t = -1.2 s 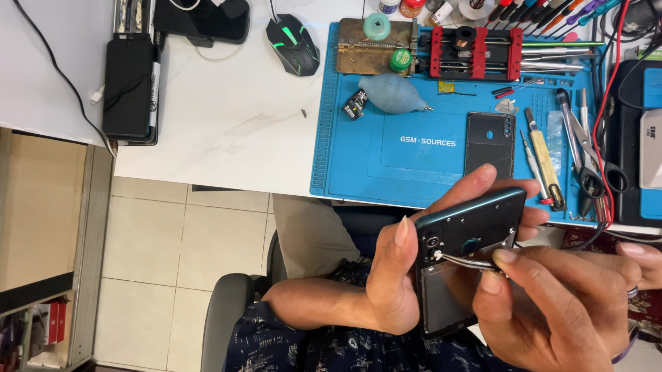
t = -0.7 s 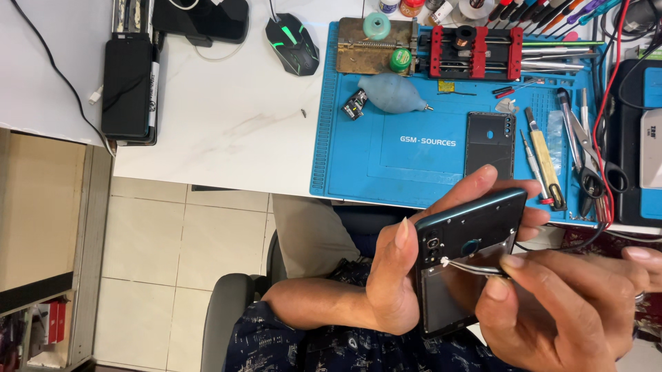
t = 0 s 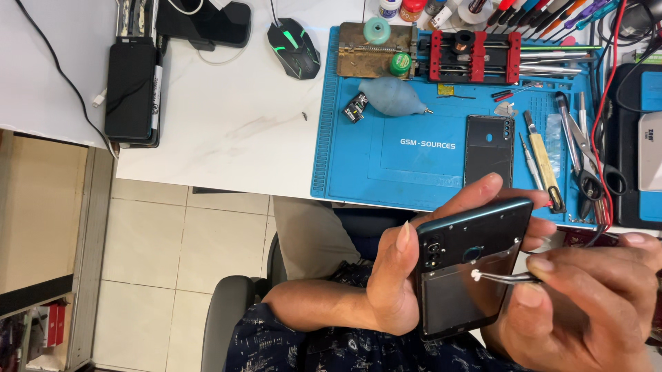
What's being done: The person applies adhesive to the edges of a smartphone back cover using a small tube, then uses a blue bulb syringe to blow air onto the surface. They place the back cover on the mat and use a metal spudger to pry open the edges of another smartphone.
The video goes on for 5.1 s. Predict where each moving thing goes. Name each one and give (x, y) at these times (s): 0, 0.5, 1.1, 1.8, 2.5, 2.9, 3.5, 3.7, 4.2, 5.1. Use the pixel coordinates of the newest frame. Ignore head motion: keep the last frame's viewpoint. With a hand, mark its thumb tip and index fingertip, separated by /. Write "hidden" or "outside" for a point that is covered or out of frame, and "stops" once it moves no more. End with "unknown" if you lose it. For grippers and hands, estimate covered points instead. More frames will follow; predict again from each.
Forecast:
smartphone without back cover: (471, 271) (472, 271) (471, 270) (472, 271) (472, 271) (557, 340) (468, 309) (472, 307) (448, 254) (403, 159)
curved metal tweezers: (522, 278) (494, 269) (486, 269) (487, 269) (503, 264) (645, 259) (648, 253) (650, 250) (644, 250) (577, 208)
left hand: (408, 236)/(490, 190) (410, 240)/(495, 193) (408, 238)/(494, 194) (409, 240)/(493, 195) (415, 242)/(495, 195) (461, 349)/(541, 317) (408, 233)/(498, 203) (413, 232)/(500, 202) (390, 205)/(453, 161) (379, 186)/(361, 129)
right hand: (533, 288)/(544, 275) (503, 278)/(516, 269) (493, 277)/(505, 268) (495, 274)/(509, 269) (514, 277)/(527, 267) (602, 288)/(548, 316) unknown

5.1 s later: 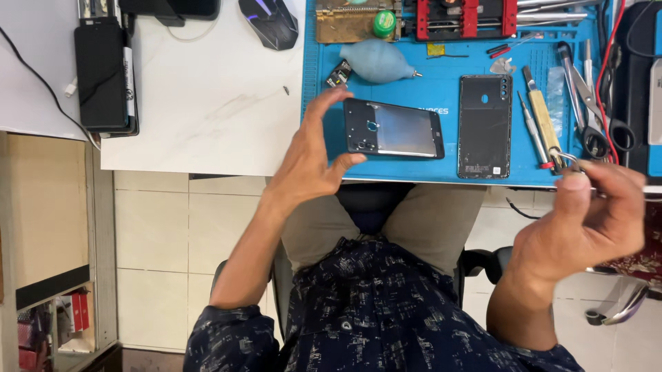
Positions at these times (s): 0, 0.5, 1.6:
curved metal tweezers: (579, 168) (433, 178) (556, 134)
left hand: (364, 160)/(343, 99) (412, 174)/(405, 136) (207, 120)/(219, 97)
right hand: (579, 178)/(583, 174) (436, 169)/(426, 164) (555, 145)/(558, 126)

